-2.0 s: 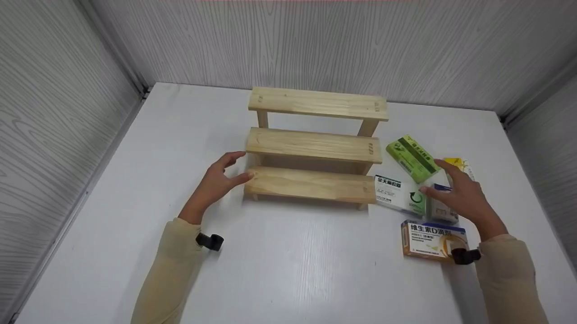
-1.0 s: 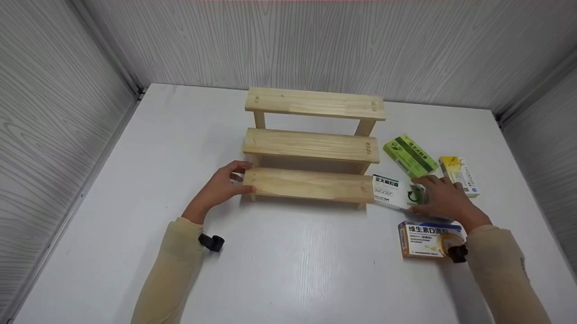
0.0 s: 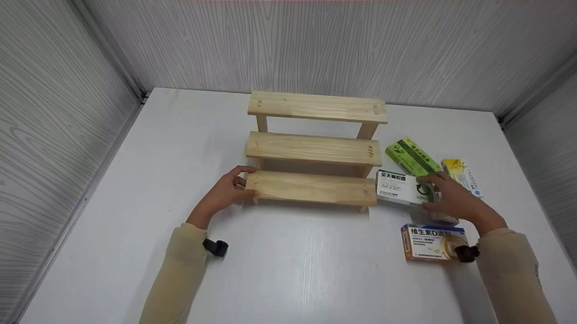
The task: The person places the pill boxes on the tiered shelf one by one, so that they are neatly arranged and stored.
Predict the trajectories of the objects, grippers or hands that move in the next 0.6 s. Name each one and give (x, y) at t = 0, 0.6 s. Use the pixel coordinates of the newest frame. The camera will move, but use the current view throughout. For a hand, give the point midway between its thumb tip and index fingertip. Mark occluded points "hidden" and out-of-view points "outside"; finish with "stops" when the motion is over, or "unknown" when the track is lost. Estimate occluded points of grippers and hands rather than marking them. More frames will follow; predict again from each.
white and green medicine box: (405, 188) (424, 159)
right hand: (413, 188) (435, 164)

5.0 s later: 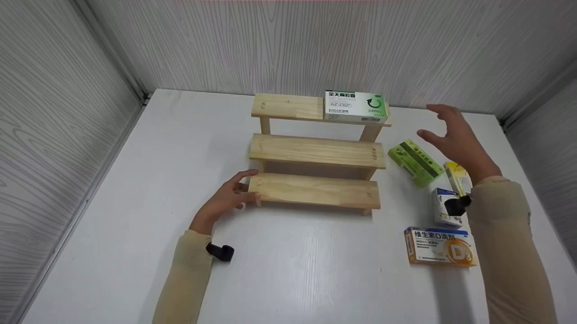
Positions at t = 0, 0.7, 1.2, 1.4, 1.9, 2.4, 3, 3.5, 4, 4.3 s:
lime green medicine box: (416, 162) (416, 162) (416, 162) (414, 161) (414, 161) (415, 160) (429, 148) (436, 129) (431, 107) (423, 95)
right hand: (417, 115) (423, 139) (421, 154) (419, 159) (418, 165) (420, 162) (433, 151) (441, 134) (439, 117) (432, 106)

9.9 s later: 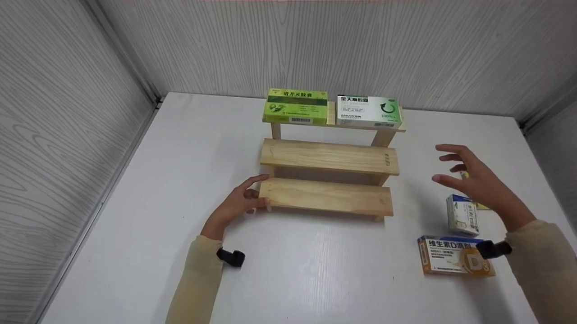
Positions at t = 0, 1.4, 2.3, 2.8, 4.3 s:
orange, white and blue vitamin D box: (455, 257) (456, 255) (455, 255) (454, 254) (411, 182)
right hand: (429, 159) (453, 234) (467, 259) (469, 255) (430, 183)

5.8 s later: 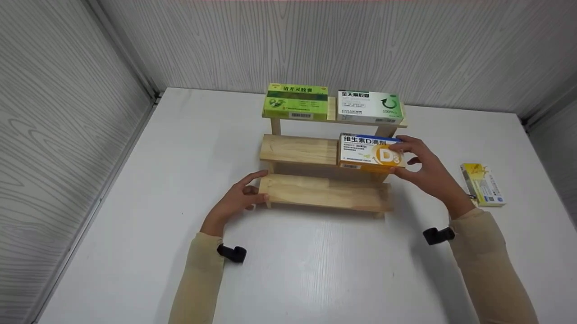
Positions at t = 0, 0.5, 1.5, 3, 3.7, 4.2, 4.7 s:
small white and blue vitamin E box: (464, 214) (464, 214) (464, 214) (462, 211) (462, 211) (463, 211) (463, 201)
right hand: (385, 154) (384, 152) (453, 160) (455, 209) (457, 209) (463, 211) (465, 203)

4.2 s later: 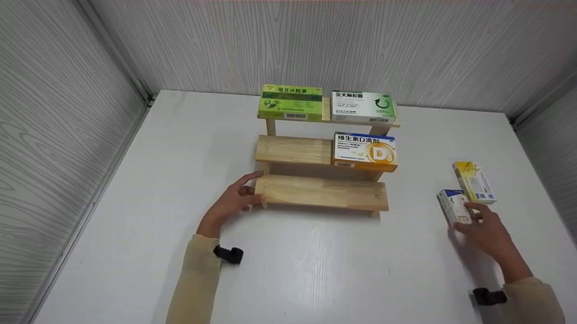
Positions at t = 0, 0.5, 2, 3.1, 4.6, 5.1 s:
small white and blue vitamin E box: (455, 208) (456, 199) (412, 158) (321, 152) (297, 151) (297, 150)
right hand: (456, 209) (458, 200) (421, 163) (332, 156) (306, 152) (326, 138)

